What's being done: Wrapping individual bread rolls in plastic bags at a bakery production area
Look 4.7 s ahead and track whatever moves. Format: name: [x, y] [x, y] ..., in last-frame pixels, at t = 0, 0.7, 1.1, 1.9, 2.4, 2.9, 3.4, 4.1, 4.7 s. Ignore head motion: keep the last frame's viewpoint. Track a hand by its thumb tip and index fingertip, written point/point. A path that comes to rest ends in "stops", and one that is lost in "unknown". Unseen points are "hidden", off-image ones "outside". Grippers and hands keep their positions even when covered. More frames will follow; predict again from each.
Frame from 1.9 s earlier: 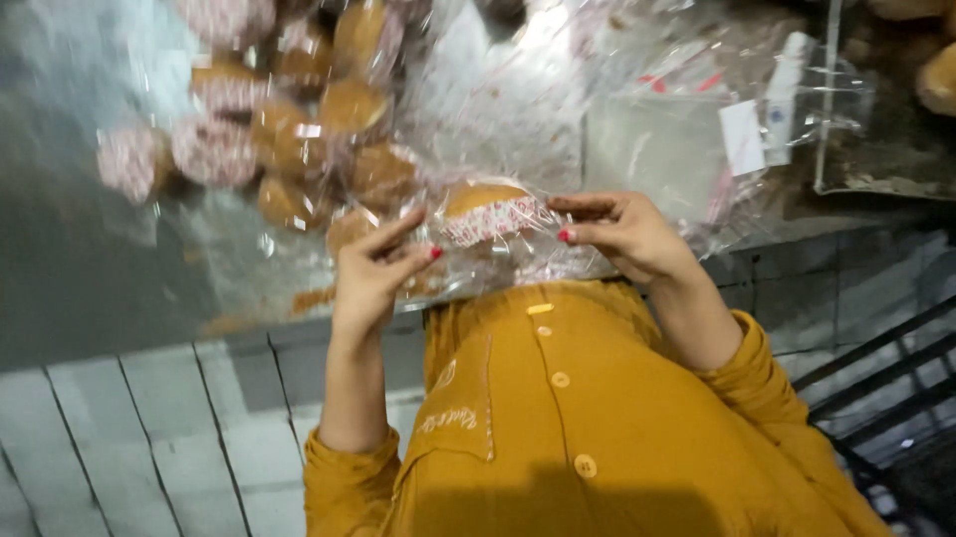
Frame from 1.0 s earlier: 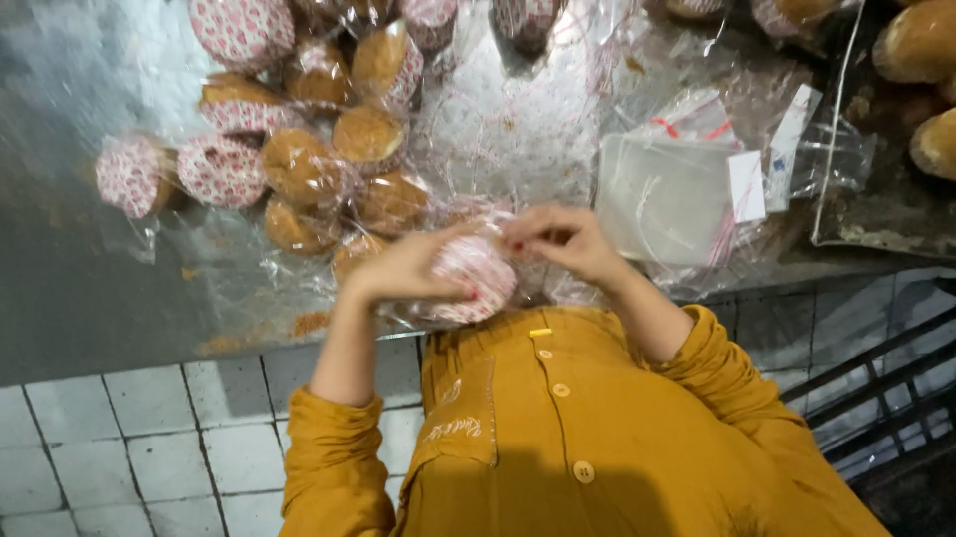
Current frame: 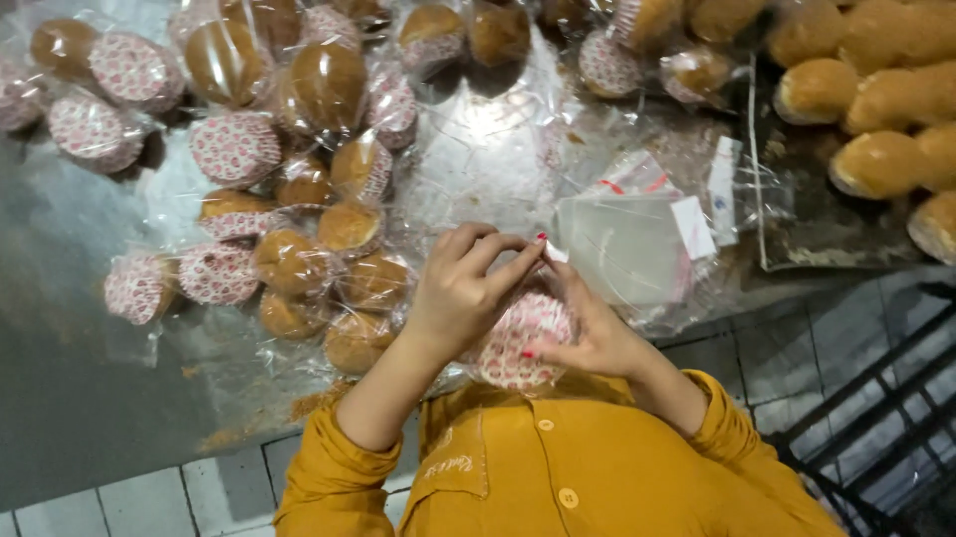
bagged bun in patterned paper cup: [526, 340] [552, 360] [492, 242] [467, 306] [448, 326] [159, 127] stops
bagged bun in patterned paper cup: [647, 18] hidden hidden hidden hidden [644, 10] [587, 272] [534, 426] [559, 403]
left hand: [538, 262]/[536, 252] [290, 339]/[213, 311] [450, 332]/[453, 319] [433, 335]/[412, 300] [458, 350]/[459, 290] [376, 271]/[336, 235] [549, 322]/[559, 227] [536, 340]/[541, 331] [116, 405]/[123, 371]
right hand: [529, 358]/[546, 252] [558, 360]/[607, 258] [580, 299]/[571, 285] [499, 307]/[497, 275] [517, 291]/[519, 265] [605, 41]/outside [582, 308]/[606, 183] [543, 428]/[553, 307] [564, 396]/[604, 269]

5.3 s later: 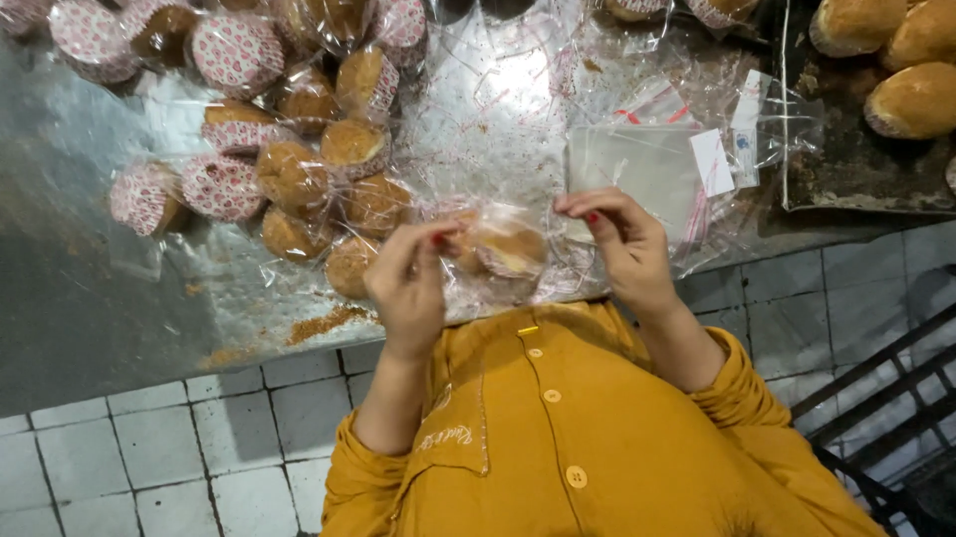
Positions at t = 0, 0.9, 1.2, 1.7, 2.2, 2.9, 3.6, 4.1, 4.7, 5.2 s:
bagged bun in patterned paper cup: [508, 246] [616, 256] [646, 250] [521, 251] [472, 206] [471, 241] [374, 164] outside outside hidden
bagged bun in patterned paper cup: hidden hidden hidden hidden hidden hidden hidden outside [530, 219] [529, 320]
left hand: [434, 221]/[459, 217] [614, 279]/[650, 206] [626, 245]/[625, 189] [481, 253]/[501, 213] [390, 227]/[420, 217] [430, 256]/[413, 224] [359, 196]/[369, 167] [396, 156]/[383, 117] [545, 263]/[482, 133] [566, 226]/[568, 200]
right hand: [585, 210]/[574, 209] [707, 284]/[749, 283] [624, 286]/[690, 226] [560, 251]/[561, 192] [551, 198]/[533, 187] [516, 241]/[508, 204] [501, 120]/[513, 91] outside [621, 255]/[613, 86] [530, 352]/[553, 206]

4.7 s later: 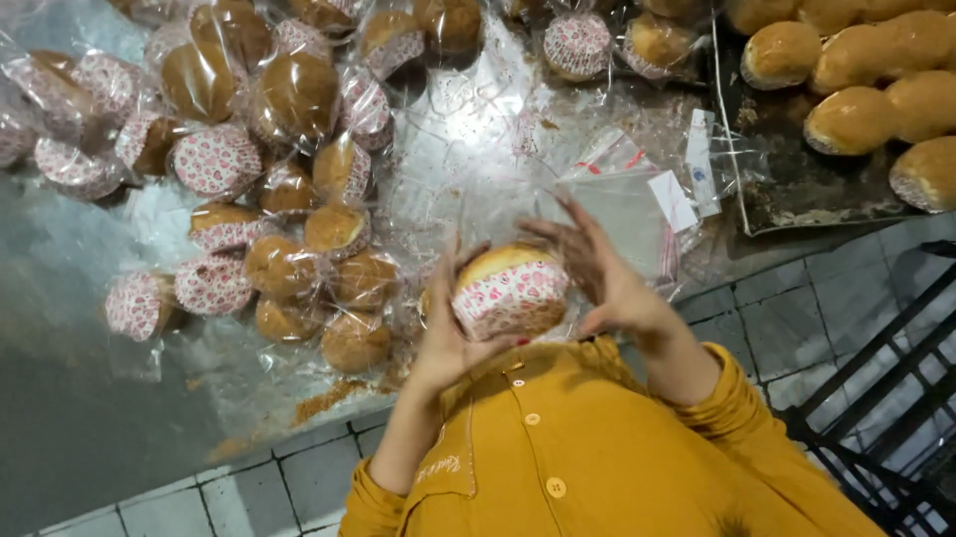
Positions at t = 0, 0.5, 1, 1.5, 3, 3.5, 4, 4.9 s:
bagged bun in patterned paper cup: [508, 292] [520, 393] [548, 335] [468, 221] [374, 291] hidden hidden hidden
bagged bun in patterned paper cup: [577, 46] [577, 46] [577, 46] [577, 46] [577, 46] [577, 46] [577, 46] [556, 209]
left hand: [525, 346]/[449, 236] [533, 330]/[531, 307] [239, 379]/[236, 333] [423, 328]/[436, 319] [385, 306]/[374, 264] [491, 14]/[483, 30] outside [415, 206]/[382, 198]
right hand: [590, 339]/[560, 182] [523, 435]/[522, 302] [549, 357]/[597, 233] [555, 276]/[546, 267] [565, 249]/[559, 226] unknown

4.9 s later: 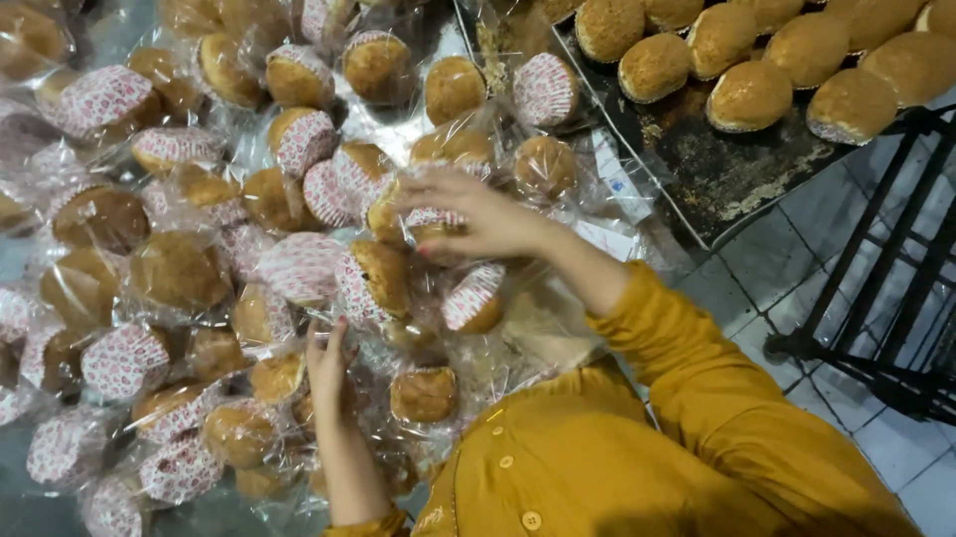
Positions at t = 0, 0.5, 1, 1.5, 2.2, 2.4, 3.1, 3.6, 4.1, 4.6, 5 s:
bagged bun in patterned paper cup: [411, 212] [449, 198] [418, 216] [437, 423] [482, 534] outside [486, 452] [434, 438] [437, 399] [408, 354] [401, 339]
bagged bun in patterned paper cup: [474, 298] [464, 382] stops
left hand: [346, 323]/[316, 318] [411, 269]/[345, 227] [455, 250]/[378, 206] [377, 421]/[412, 386] [471, 471]/[462, 453] [470, 448]/[469, 439] [422, 450]/[400, 426] [386, 467]/[391, 465] [424, 479]/[408, 454] [385, 406]/[354, 371] [377, 365]/[334, 346]
right hand: [421, 247]/[397, 202] [460, 218]/[471, 163] [551, 304]/[546, 272] [472, 348]/[464, 306] outside/[476, 421] outside/[478, 417] [503, 467]/[500, 333] [496, 396]/[491, 393] [527, 393]/[518, 375] [464, 346]/[446, 309] [432, 323]/[422, 308]

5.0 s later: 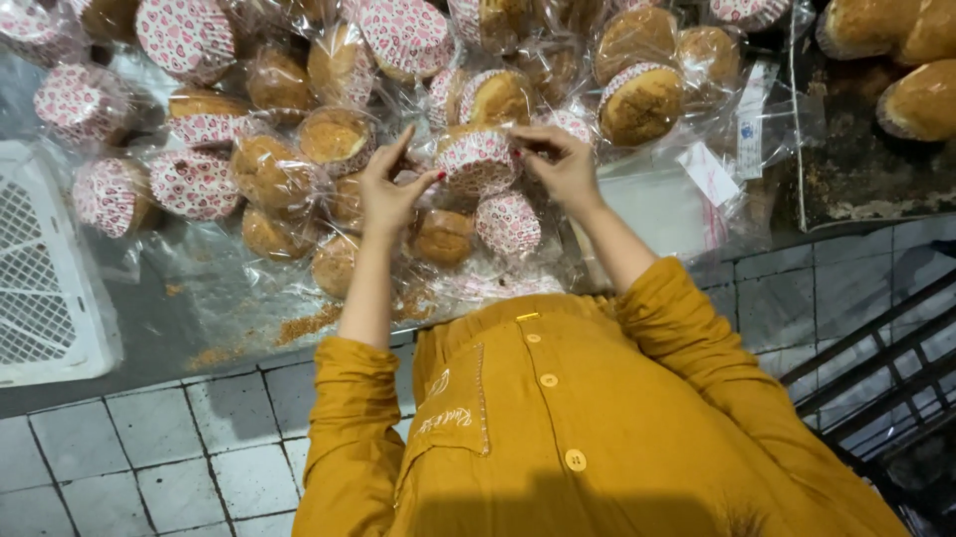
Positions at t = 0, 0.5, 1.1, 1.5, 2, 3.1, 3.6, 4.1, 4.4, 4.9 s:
bagged bun in patterned paper cup: [476, 160] [438, 169] [97, 45] [97, 45] [97, 45] [97, 45] hidden hidden hidden hidden
bagged bun in patterned paper cup: [496, 101] [496, 101] [496, 101] [496, 101] [527, 235] [562, 344] [579, 265] [541, 222] [524, 146] [516, 228]
left hand: [439, 175]/[410, 129] [432, 190]/[413, 141] [404, 201]/[390, 163] [491, 244]/[500, 219] [523, 288]/[489, 154] [551, 232]/[560, 221] [394, 215]/[387, 178] [480, 266]/[501, 256] [416, 217]/[474, 210] [472, 241]/[460, 199]
right hand: [515, 160]/[518, 135] [506, 161]/[516, 131] [467, 10]/[554, 19] [459, 0]/outside [599, 192]/[584, 148] [549, 376]/[607, 223] [572, 293]/[677, 150] [628, 253]/[626, 243] [661, 204]/[602, 193] [561, 230]/[558, 186]

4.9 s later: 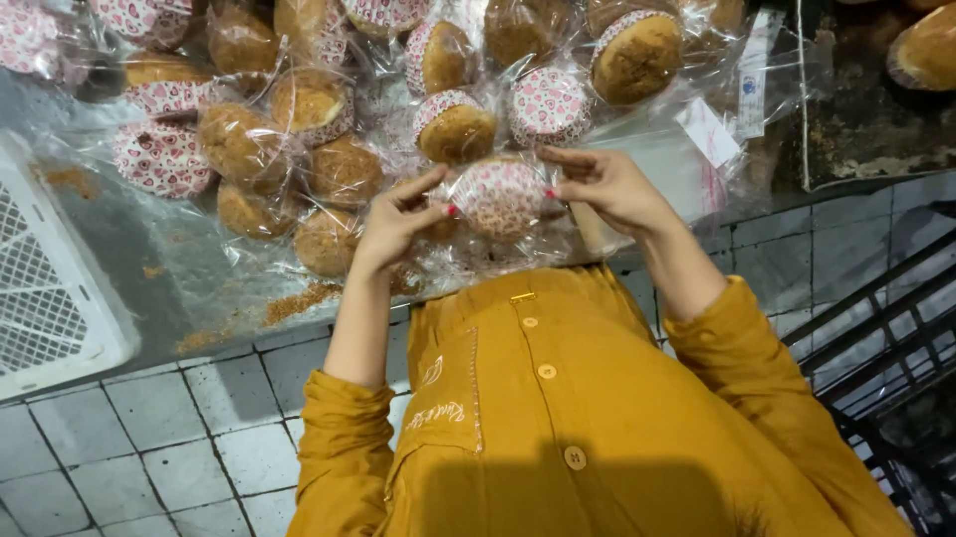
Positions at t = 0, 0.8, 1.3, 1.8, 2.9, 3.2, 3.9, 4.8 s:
bagged bun in patterned paper cup: [500, 197] [200, 70] outside stops
bagged bun in patterned paper cup: [636, 57] [636, 57] [583, 108] [555, 254] [552, 232] [523, 111] [513, 185] hidden
left hand: [455, 213]/[441, 169] [218, 142]/[204, 98] [568, 207]/[557, 130] [527, 283]/[531, 175] [483, 183]/[461, 135] [437, 193]/[464, 177] [461, 192]/[448, 153] [122, 110]/[85, 84]
right hand: [549, 198]/[545, 151] [668, 90]/[741, 70] [624, 124]/[630, 102] [555, 274]/[577, 120] [559, 231]/[636, 88] [633, 174]/[628, 157] [567, 185]/[567, 139] [581, 23]/outside

